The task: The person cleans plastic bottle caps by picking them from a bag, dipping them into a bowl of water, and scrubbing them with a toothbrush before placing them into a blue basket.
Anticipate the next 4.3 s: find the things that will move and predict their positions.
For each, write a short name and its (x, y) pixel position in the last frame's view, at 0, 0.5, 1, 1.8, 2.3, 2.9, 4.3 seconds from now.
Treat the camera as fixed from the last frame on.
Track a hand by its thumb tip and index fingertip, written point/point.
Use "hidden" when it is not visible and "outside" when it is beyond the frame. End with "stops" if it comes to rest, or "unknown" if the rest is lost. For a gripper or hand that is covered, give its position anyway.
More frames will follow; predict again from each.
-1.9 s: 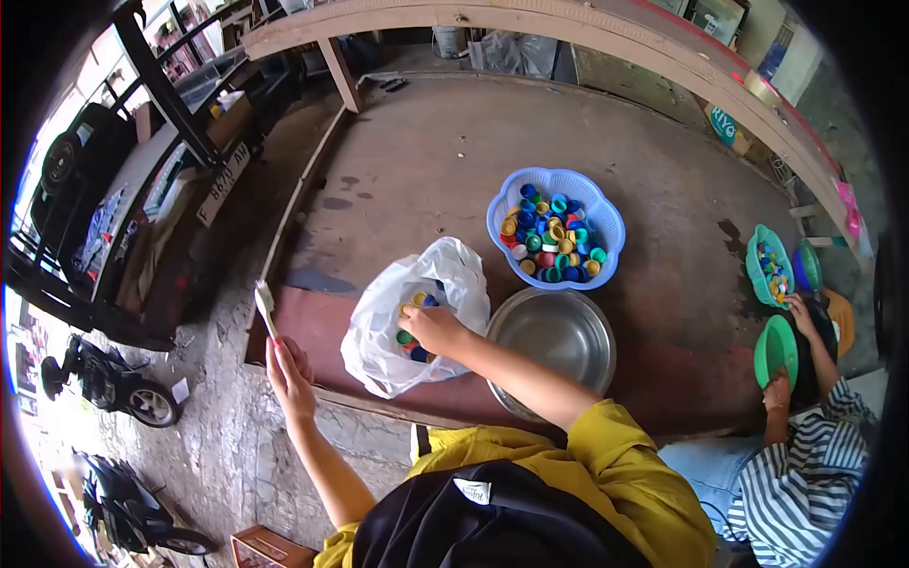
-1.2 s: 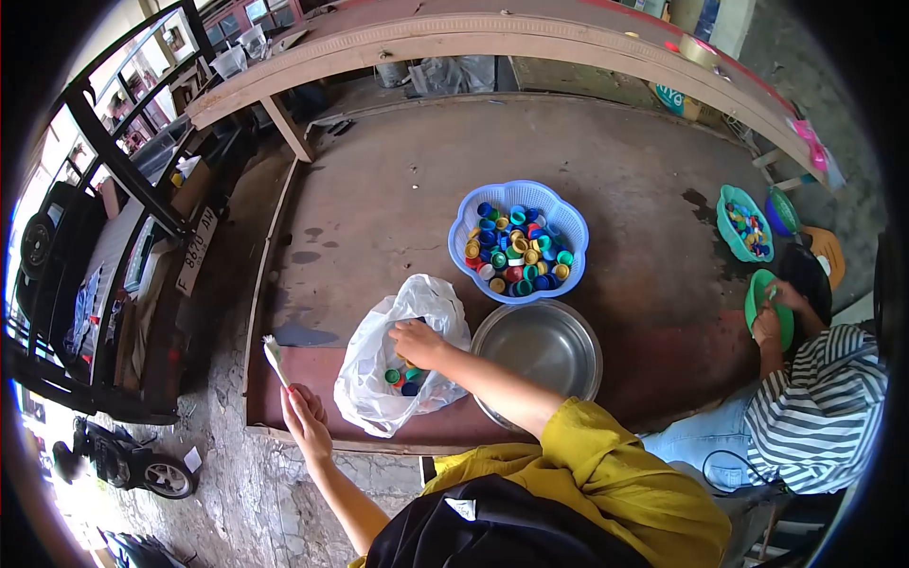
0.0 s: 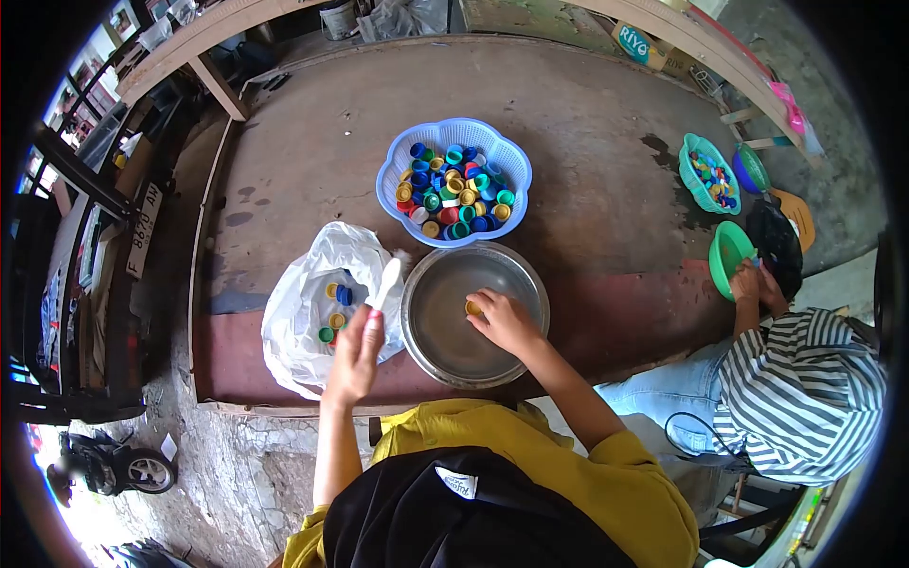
white and pink toothbrush: (381, 297) (412, 301) (407, 303) (398, 302) (454, 326) (452, 326) (458, 333)
yellow bottle cap: (473, 307) (480, 311) (497, 283) (493, 308) (489, 309) (492, 325) (492, 318)
left hand: (375, 316)/(381, 334) (403, 324)/(404, 343) (399, 323)/(402, 340) (389, 323)/(392, 338) (439, 344)/(436, 350) (445, 344)/(442, 341) (444, 351)/(443, 351)
right hand: (471, 318)/(471, 300) (483, 317)/(475, 297) (492, 299)/(491, 275) (495, 314)/(486, 296) (480, 323)/(483, 296) (485, 338)/(524, 276) (492, 332)/(496, 321)

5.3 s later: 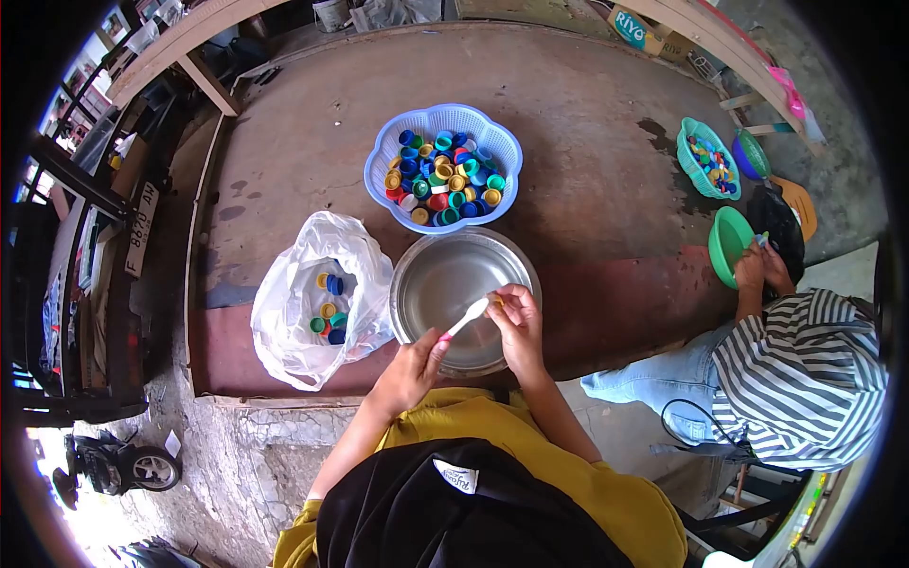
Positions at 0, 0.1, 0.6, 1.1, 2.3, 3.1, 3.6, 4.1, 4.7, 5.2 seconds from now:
white and pink toothbrush: (457, 327) (453, 326) (449, 323) (460, 329) (450, 323) (445, 320) (431, 312) (453, 316) (447, 313) (439, 307)
left hand: (446, 343)/(442, 345) (442, 341)/(438, 344) (439, 342)/(435, 345) (448, 345)/(444, 349) (434, 334)/(424, 329) (429, 336)/(422, 335) (421, 332)/(416, 335) (442, 332)/(435, 332) (441, 331)/(440, 332) (433, 324)/(431, 323)
right hand: (490, 303)/(494, 290) (492, 301)/(495, 287) (491, 301)/(504, 290) (502, 297)/(507, 289) (486, 293)/(483, 297) (481, 304)/(504, 253) (498, 292)/(495, 271) (498, 296)/(487, 285) stops

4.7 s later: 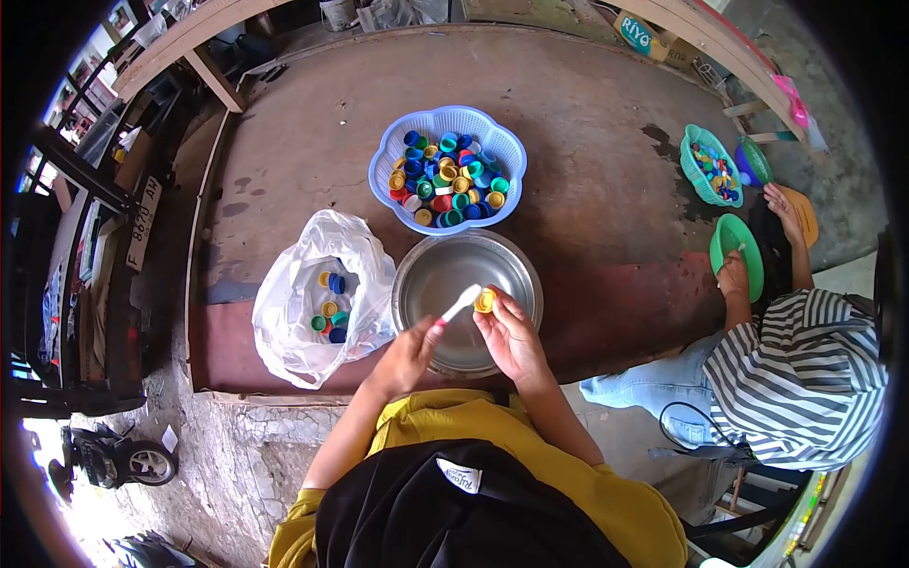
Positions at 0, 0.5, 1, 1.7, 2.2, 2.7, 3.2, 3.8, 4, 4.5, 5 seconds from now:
white and pink toothbrush: (449, 314) (442, 308) (446, 313) (462, 324) (459, 323) (441, 326) (241, 315) (230, 293) (247, 270) (222, 265) (219, 258)
yellow bottle cap: (484, 301) (486, 301) (486, 303) (490, 305) (489, 301) (475, 311) (449, 183) hidden hidden hidden hidden
left hand: (443, 332)/(442, 333) (435, 324)/(433, 324) (436, 332)/(436, 329) (450, 339)/(448, 338) (439, 335)/(435, 334) (427, 340)/(425, 338) (240, 334)/(257, 343) (264, 321)/(234, 318) (267, 300)/(248, 295) (237, 302)/(228, 299) (238, 294)/(230, 289)
right hand: (502, 302)/(489, 286) (499, 303)/(490, 288) (498, 309)/(492, 292) (501, 308)/(495, 295) (498, 309)/(490, 296) (485, 318)/(479, 302) (454, 197)/(479, 188) (327, 280)/(320, 253) (363, 250)/(368, 200) (348, 267)/(340, 238) (342, 249)/(352, 202)

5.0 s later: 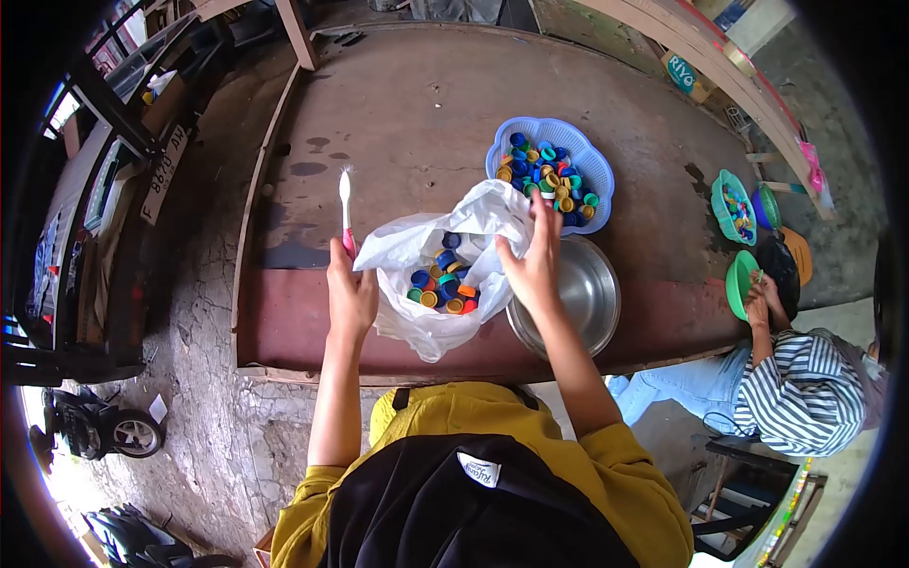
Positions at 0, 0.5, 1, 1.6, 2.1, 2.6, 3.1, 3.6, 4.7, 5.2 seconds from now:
white and pink toothbrush: (347, 216) (367, 201) (369, 205) (365, 231) (519, 292) (539, 310) (492, 276) (503, 269) (561, 278) (580, 307)
dark brown bottle cap: hidden hidden hidden (476, 275) (586, 292) (558, 302) (567, 307) (578, 303) (595, 293) (600, 293)
left hand: (365, 260)/(356, 254) (379, 245)/(369, 242) (383, 246)/(369, 243) (420, 275)/(385, 281) (532, 324)/(516, 330) (551, 337)/(530, 342) (494, 307)/(487, 291) (511, 295)/(499, 290) (556, 297)/(546, 302) (570, 320)/(562, 320)
right hand: (505, 235)/(533, 195) (450, 235)/(449, 228) (445, 232)/(447, 233) (486, 283)/(483, 272) (578, 302)/(581, 283) (559, 308)/(559, 294) (567, 315)/(564, 298) (579, 313)/(577, 295) (595, 300)/(595, 282) (609, 303)/(602, 283)

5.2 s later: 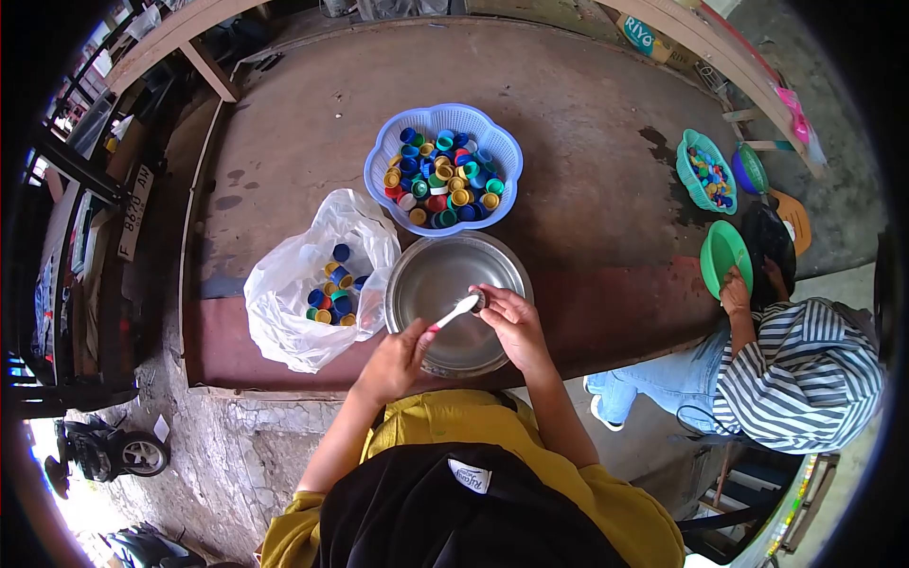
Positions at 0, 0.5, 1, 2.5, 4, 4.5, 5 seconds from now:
dark brown bottle cap: (477, 300) (479, 319) (479, 322) (486, 321) stops
right hand: (489, 310)/(481, 286) (493, 316)/(476, 312) (496, 313)/(477, 316) (497, 306)/(478, 331) (507, 310)/(478, 317) (500, 306)/(476, 321) (501, 308)/(474, 330)

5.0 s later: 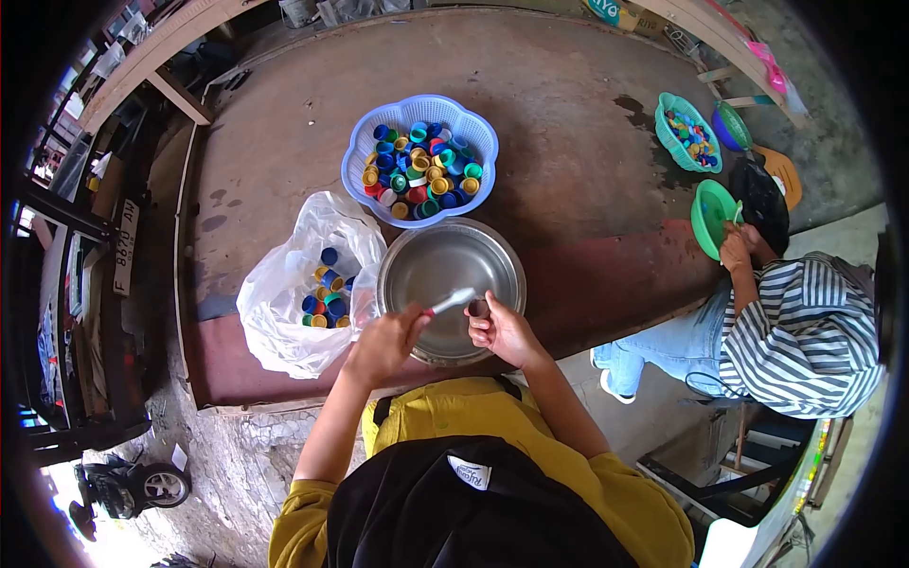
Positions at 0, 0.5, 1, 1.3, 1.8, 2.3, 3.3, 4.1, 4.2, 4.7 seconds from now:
right hand: (491, 290)/(467, 316) (491, 288)/(475, 298) (492, 290)/(471, 283) (488, 292)/(471, 305) (490, 288)/(473, 305) (496, 291)/(477, 287) (493, 293)/(469, 316) (474, 317)/(500, 264) (474, 318)/(499, 267) (476, 318)/(504, 270)

